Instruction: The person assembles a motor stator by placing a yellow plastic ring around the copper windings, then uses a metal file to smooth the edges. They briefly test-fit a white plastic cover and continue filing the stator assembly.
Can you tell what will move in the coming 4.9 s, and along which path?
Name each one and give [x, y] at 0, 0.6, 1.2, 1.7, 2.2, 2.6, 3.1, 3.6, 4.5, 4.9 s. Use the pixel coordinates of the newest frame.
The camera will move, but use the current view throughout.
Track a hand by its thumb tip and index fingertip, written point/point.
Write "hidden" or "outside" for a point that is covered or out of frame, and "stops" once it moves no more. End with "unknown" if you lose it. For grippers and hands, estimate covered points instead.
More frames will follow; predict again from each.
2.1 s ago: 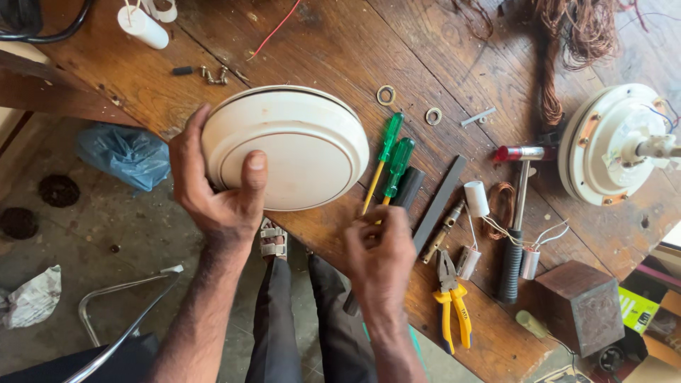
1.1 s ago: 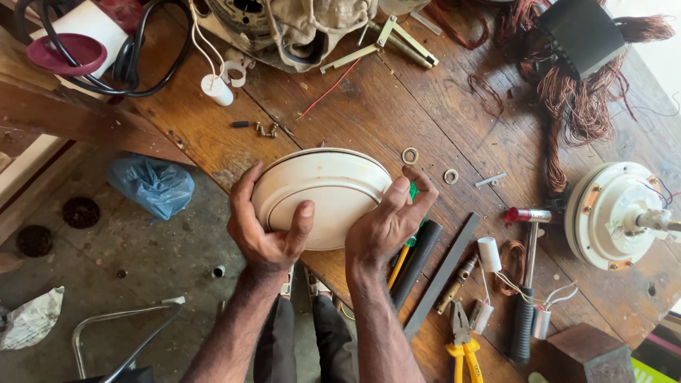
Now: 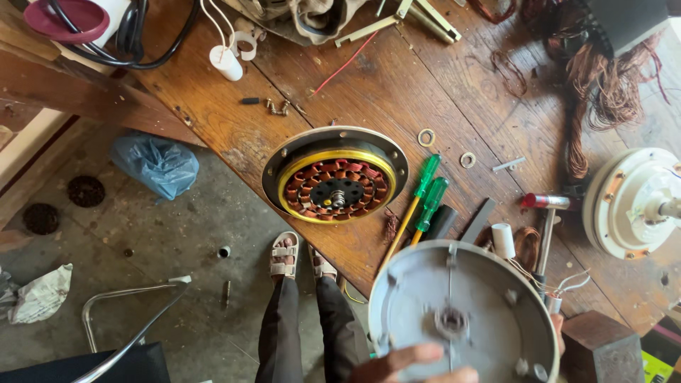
white round motor cover with grey interior: [462, 317] [539, 232] [510, 191] [500, 175] stops
small metal coil spring: [338, 198] [338, 198] [332, 200] [367, 204] [402, 209] [430, 212] stops
beige cloth rag: [314, 13] [314, 13] [314, 13] [314, 13] [314, 13] outside outside outside outside outside
left hand: outside/[468, 369] [339, 207]/[324, 191] [332, 205]/[324, 197] [425, 246]/[429, 237] [430, 219]/[442, 190] outside outside outside outside unknown
right hand: [521, 299]/[500, 277] [584, 270]/[580, 255] [559, 247]/[571, 225] [551, 275]/[565, 259] [545, 309]/[563, 296] [545, 327]/[560, 315] [548, 192]/[536, 170] outside outside outside

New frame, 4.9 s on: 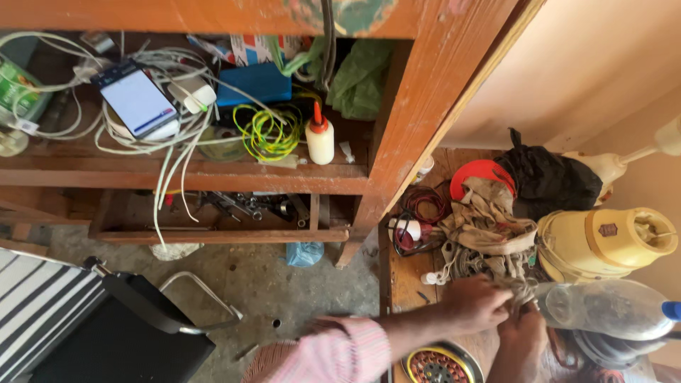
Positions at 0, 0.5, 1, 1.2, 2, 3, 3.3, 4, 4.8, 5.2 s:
copper-wound stator on round base plate: [439, 368] [439, 368] [439, 368] [439, 368] [442, 370] outside outside [411, 363] [417, 372] [416, 370]
yellow ring with dark outer band: [438, 369] [438, 369] [438, 369] [438, 369] [444, 373] outside outside [430, 375] outside outside
beige cloth rag: [493, 245] [468, 285] stops
left hand: [538, 308]/[536, 291] [331, 315]/[334, 298] [286, 350]/[290, 336] [295, 371]/[299, 357] outside/[490, 376] outside outside/[455, 376] [425, 365]/[445, 338] [438, 351]/[448, 346] [435, 373]/[447, 346]
right hand: [543, 275]/[522, 274] [556, 340]/[542, 325] outside outside outside outside outside outside [388, 374]/outside outside

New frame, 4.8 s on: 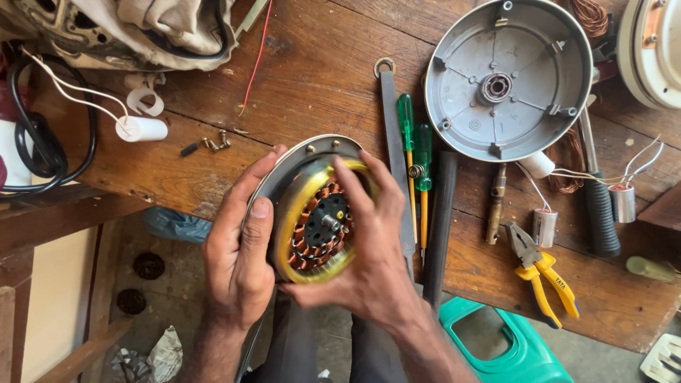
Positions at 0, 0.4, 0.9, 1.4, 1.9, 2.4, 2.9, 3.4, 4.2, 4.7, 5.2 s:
copper-wound stator on round base plate: [317, 217] [316, 214] [315, 216] [317, 220] [317, 219] [316, 218] [316, 217] [318, 215] [309, 215] [334, 210] [329, 200]
yellow ring with dark outer band: [325, 220] [508, 234] [521, 234] [521, 234] [521, 234] [521, 234] [521, 234] [521, 234] [521, 234] [510, 234] [359, 237]
left hand: [261, 201]/[274, 159] [305, 217]/[276, 161] [306, 222]/[276, 164] [309, 227]/[278, 169] [309, 224]/[282, 167] [307, 222]/[281, 166] [307, 223]/[281, 164] [306, 220]/[280, 162] [310, 207]/[280, 158] [302, 177]/[311, 146] [284, 176]/[297, 147]
right hand: [287, 291]/[344, 165] [443, 262]/[559, 192] [381, 221]/[392, 188] [358, 213]/[362, 192] stops

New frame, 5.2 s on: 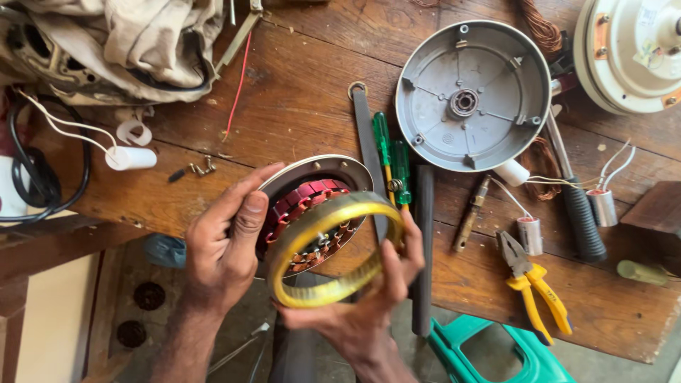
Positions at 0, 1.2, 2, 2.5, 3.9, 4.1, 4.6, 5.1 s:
yellow ring with dark outer band: [335, 250] [305, 229] [308, 228] [307, 221] [310, 215] [314, 215] [302, 218] [301, 217]
flat metal file: [371, 170] [371, 170] [371, 170] [372, 174] [412, 223] [385, 254] [363, 275] [369, 276]
left hand: [262, 195]/[276, 168] [256, 209]/[274, 176] [281, 217]/[274, 167] [278, 208]/[269, 166] [313, 239]/[283, 175] [324, 250]/[283, 186] [324, 257]/[281, 189] [322, 260]/[279, 189]
right hand: [276, 301]/[394, 250] [244, 276]/[349, 215] [249, 269]/[362, 198] [337, 254]/[381, 221] [379, 273]/[388, 253] [375, 292]/[370, 279] [362, 304]/[364, 286] [365, 303]/[366, 290]

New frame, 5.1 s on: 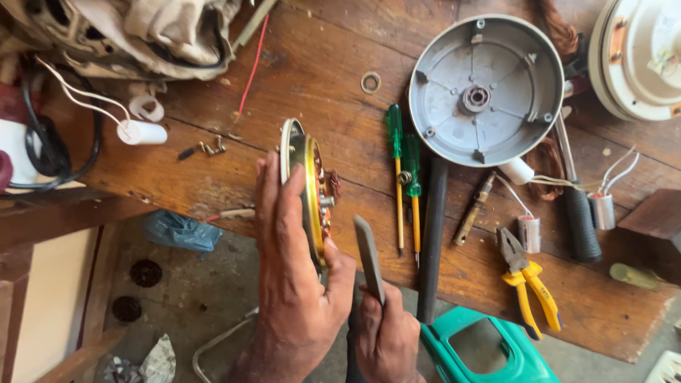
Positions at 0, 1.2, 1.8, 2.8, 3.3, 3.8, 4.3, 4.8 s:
copper-wound stator on round base plate: [310, 199] [304, 202] [296, 201] [294, 201] [297, 203] stops
yellow ring with dark outer band: [313, 201] [307, 204] [301, 203] [297, 204] [300, 205] stops
flat metal file: [370, 264] [360, 257] [343, 245] [339, 243] [344, 244] stops
left hand: [329, 245]/[293, 171] [321, 248]/[274, 176] [314, 241]/[267, 173] [316, 244]/[264, 176] [318, 240]/[268, 176] [320, 243]/[275, 173] [318, 246]/[275, 176] [321, 244]/[274, 179]

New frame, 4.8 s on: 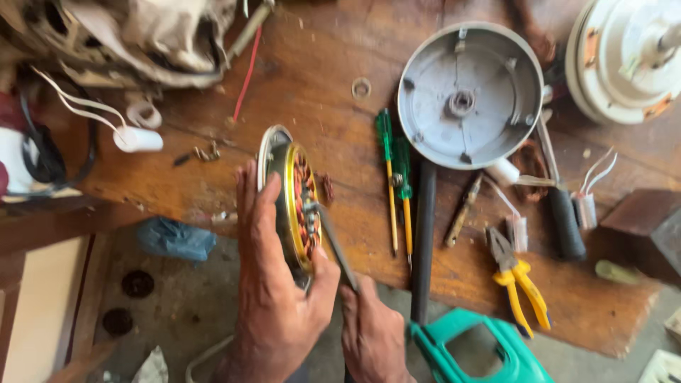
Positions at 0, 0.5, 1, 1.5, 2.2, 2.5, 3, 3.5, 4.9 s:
flat metal file: [338, 250] [340, 253] [338, 250] [343, 261] [358, 287] [348, 266] [353, 272] [361, 287] [338, 256]

